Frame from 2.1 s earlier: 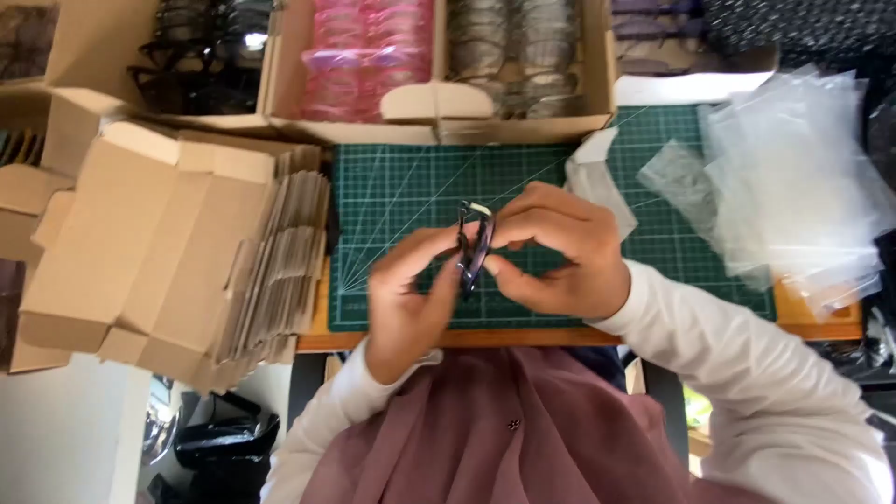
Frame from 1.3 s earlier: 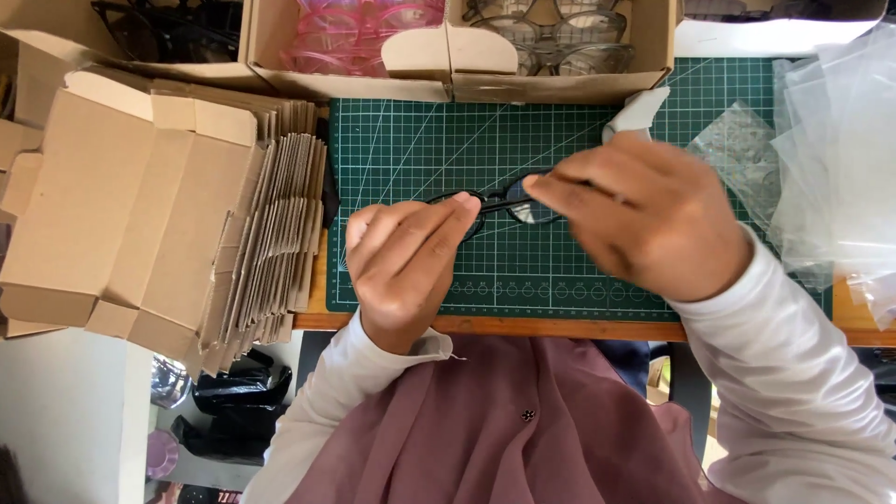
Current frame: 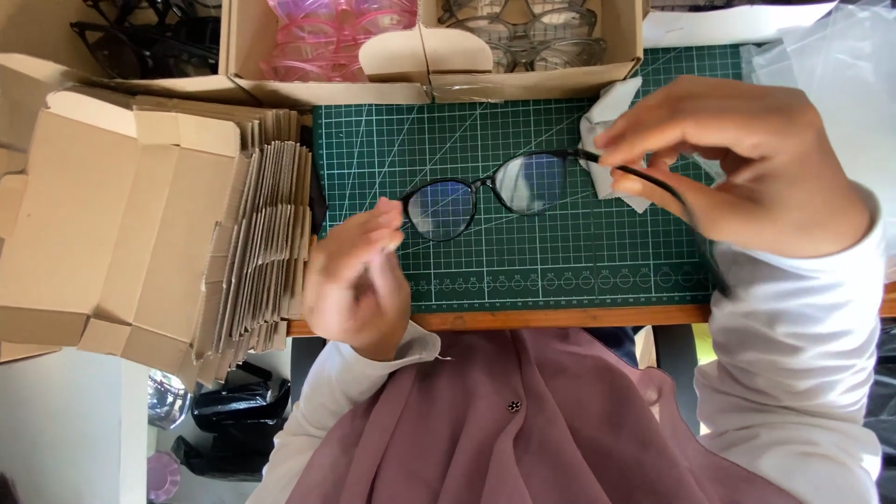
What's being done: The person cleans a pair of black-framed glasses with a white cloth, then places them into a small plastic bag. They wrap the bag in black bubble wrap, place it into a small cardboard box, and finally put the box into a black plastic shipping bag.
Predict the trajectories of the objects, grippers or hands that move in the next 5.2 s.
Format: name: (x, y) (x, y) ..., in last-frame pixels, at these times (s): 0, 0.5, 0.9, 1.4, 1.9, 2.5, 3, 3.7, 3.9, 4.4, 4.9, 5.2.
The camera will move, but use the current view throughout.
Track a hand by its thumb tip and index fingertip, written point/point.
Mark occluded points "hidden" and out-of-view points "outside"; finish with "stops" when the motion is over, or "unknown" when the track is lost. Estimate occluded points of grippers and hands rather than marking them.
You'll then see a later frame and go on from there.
black-framed glasses: (484, 188) (462, 192) (442, 186) (495, 179) (516, 185) (523, 182) (527, 178) (529, 172) (538, 172) (533, 178) stops
white cleaning cloth: (610, 137) (598, 131) (560, 168) (528, 166) (567, 177) (576, 186) (577, 186) (561, 165) (598, 167) (569, 174) (574, 179) (572, 189)
left hand: (380, 238)/(394, 231) (393, 235)/(365, 223) (332, 248)/(317, 245) (443, 306)/(426, 269) (438, 241)/(431, 234) (437, 249)/(430, 250) (433, 239)/(436, 247) (463, 257)/(453, 252) (462, 264)/(450, 254) (457, 265)/(450, 254) (451, 263)/(440, 250) (451, 265)/(441, 254)
right hand: (622, 188)/(611, 157) (572, 157)/(595, 156) (605, 159)/(615, 101) (542, 180)/(601, 138) (584, 138)/(624, 55) (596, 136)/(637, 67) (601, 133)/(631, 59) (549, 162)/(602, 57) (612, 115)/(664, 33) (554, 159)/(613, 48) (570, 143)/(623, 40) (550, 163)/(598, 45)

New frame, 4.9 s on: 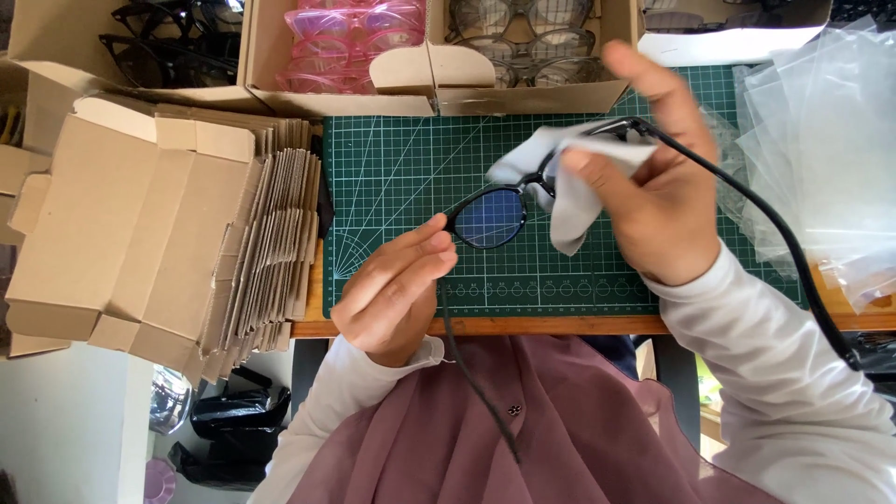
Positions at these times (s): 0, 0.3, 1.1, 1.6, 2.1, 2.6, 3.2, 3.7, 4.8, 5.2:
white cleaning cloth: (567, 179) (564, 187) (563, 183) (591, 168) (565, 181) (587, 173) (564, 179) (589, 172) (607, 164) (581, 190)
left hand: (452, 264)/(442, 250) (452, 265)/(443, 254) (452, 252)/(438, 246) (452, 262)/(439, 248) (453, 261)/(441, 250) (454, 264)/(439, 253) (447, 264)/(437, 250) (444, 263)/(434, 251) (443, 257)/(430, 245) (441, 245)/(425, 239)
right hand: (566, 152)/(616, 58) (547, 170)/(592, 62) (549, 165)/(600, 64) (596, 131)/(654, 45) (548, 172)/(593, 64) (583, 143)/(646, 50) (541, 178)/(588, 67) (581, 146)/(643, 42) (598, 129)/(669, 36) (548, 171)/(567, 94)

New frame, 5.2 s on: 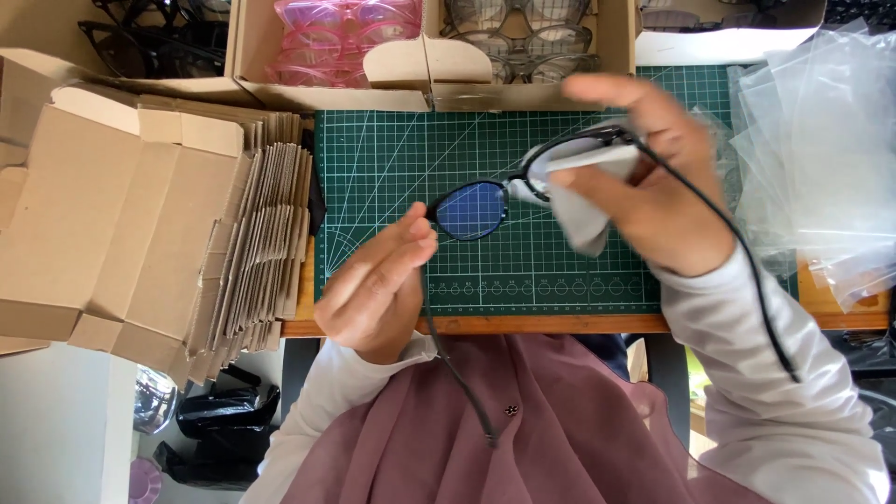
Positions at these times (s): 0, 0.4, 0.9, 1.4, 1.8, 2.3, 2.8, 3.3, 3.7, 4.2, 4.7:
black-framed glasses: (515, 178) (468, 136) (506, 137) (544, 150) (528, 143) (528, 146) (542, 145) (542, 144) (550, 139) (518, 133) (518, 143)
white cleaning cloth: (581, 189) (568, 168) (536, 198) (537, 207) (525, 200) (516, 198) (519, 194) (523, 193) (537, 192) (510, 183) (517, 182)
left hand: (438, 244)/(423, 238) (407, 230)/(399, 229) (471, 247)/(471, 241) (499, 261)/(509, 253) (494, 238)/(500, 240) (488, 253)/(498, 243) (493, 249)/(503, 242) (492, 248)/(504, 242) (496, 239)/(504, 241) (485, 242)/(496, 236) (483, 247)/(493, 242)
right hand: (547, 170)/(567, 92) (599, 216)/(572, 60) (493, 218)/(568, 63) (514, 171)/(584, 71) (520, 196)/(555, 84) (500, 217)/(566, 89) (517, 193)/(562, 85) (513, 192)/(558, 77) (525, 178)/(603, 80) (537, 165)/(512, 129) (530, 168)/(523, 136)

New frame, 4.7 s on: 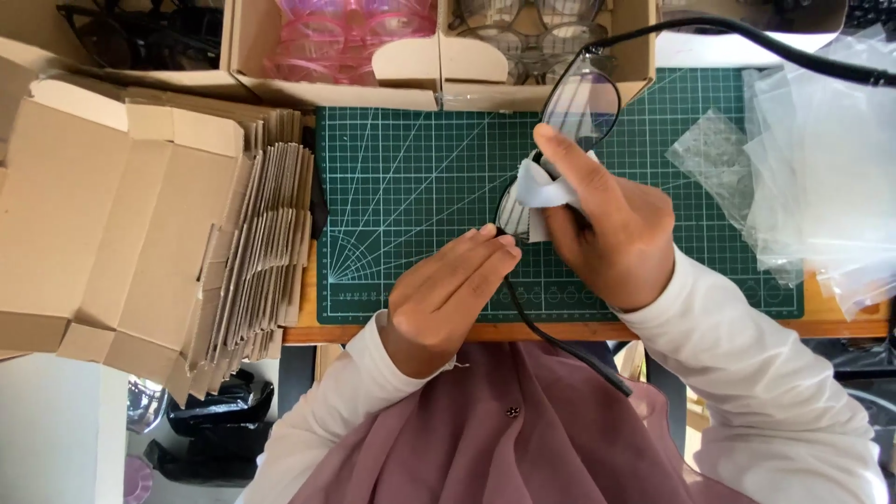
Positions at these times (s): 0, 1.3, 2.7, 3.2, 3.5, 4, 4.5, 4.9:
black-framed glasses: (543, 151) (541, 204) (547, 209) (551, 218) (556, 223) (558, 218) (546, 212) (554, 215)
white cleaning cloth: (539, 190) (655, 122) (699, 133) (753, 127) (769, 134) (700, 135) (659, 137) (713, 132)
left hand: (503, 259)/(514, 254) (462, 243)/(465, 237) (484, 262)/(468, 259) (485, 262)/(469, 245) (479, 273)/(476, 259) (486, 270)/(473, 258) (471, 265)/(463, 260) (484, 265)/(471, 253)
right hand: (551, 175)/(549, 145) (639, 101)/(670, 48) (694, 118)/(713, 81) (762, 115)/(813, 44) (764, 109)/(881, 50) (687, 117)/(737, 55) (648, 121)/(690, 55) (705, 120)/(753, 46)

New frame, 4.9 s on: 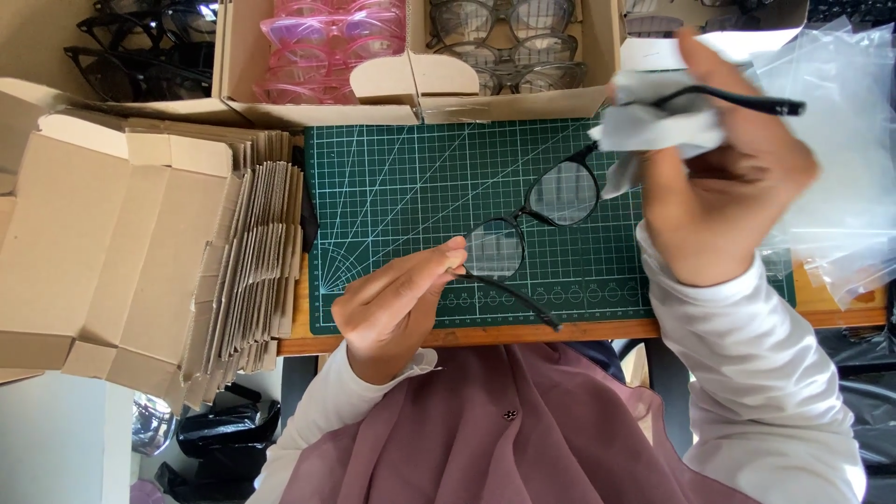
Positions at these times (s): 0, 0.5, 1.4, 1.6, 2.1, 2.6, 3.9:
black-framed glasses: (522, 213) (498, 190) (497, 188) (510, 208) (503, 204) (499, 200) (484, 197)
white cleaning cloth: (655, 123) (783, 141) (495, 265) (585, 240) (577, 248) (538, 258) (603, 248)
left hand: (460, 265)/(443, 253) (437, 250)/(439, 242) (463, 261)/(459, 264) (474, 266)/(471, 262) (480, 271)/(469, 264) (473, 276)/(458, 270) (478, 277)/(472, 272)
right hand: (644, 112)/(681, 41) (876, 135)/(880, 90) (490, 283)/(490, 227) (598, 242)/(587, 159) (574, 255)/(582, 163) (556, 267)/(530, 197) (596, 250)/(605, 184)

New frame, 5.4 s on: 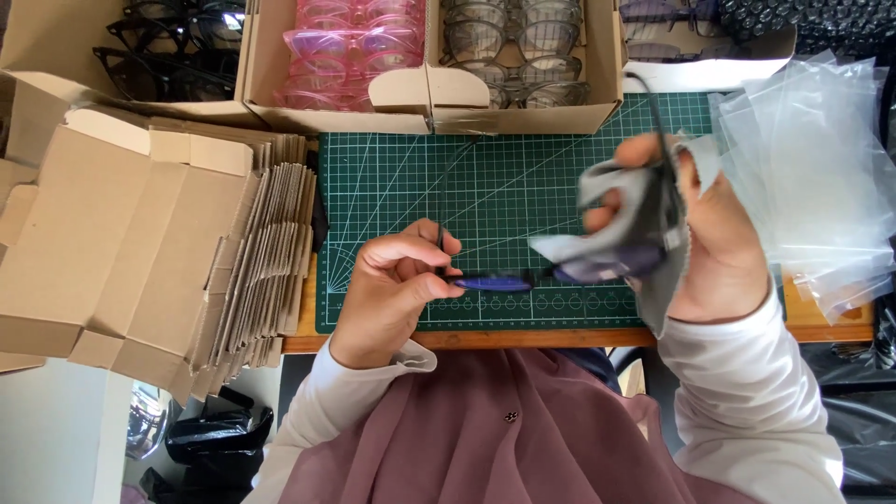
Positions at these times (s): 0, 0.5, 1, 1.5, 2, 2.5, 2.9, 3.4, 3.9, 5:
black-framed glasses: (540, 274) (526, 229) (540, 241) (530, 240) (520, 254) (531, 257) (534, 256) (530, 252) (521, 247) (528, 251)
white cleaning cloth: (637, 224) (607, 215) (629, 203) (606, 210) (591, 229) (641, 215) (648, 214) (630, 216) (587, 226) (617, 218)
left hand: (459, 289)/(442, 264) (445, 273)/(418, 257) (455, 281)/(435, 259) (445, 277)/(426, 259) (429, 275)/(414, 260) (435, 280)/(424, 263) (436, 281)/(425, 263) (429, 276)/(421, 258) (424, 268)/(416, 253) (428, 278)/(418, 263)
right hand: (683, 166)/(624, 163) (629, 217)/(643, 125) (618, 185)/(688, 100) (573, 215)/(689, 100) (552, 242)/(685, 124) (618, 213)/(726, 111) (633, 220)/(744, 102) (608, 208)/(715, 104) (545, 241)/(669, 117) (574, 216)/(701, 95)

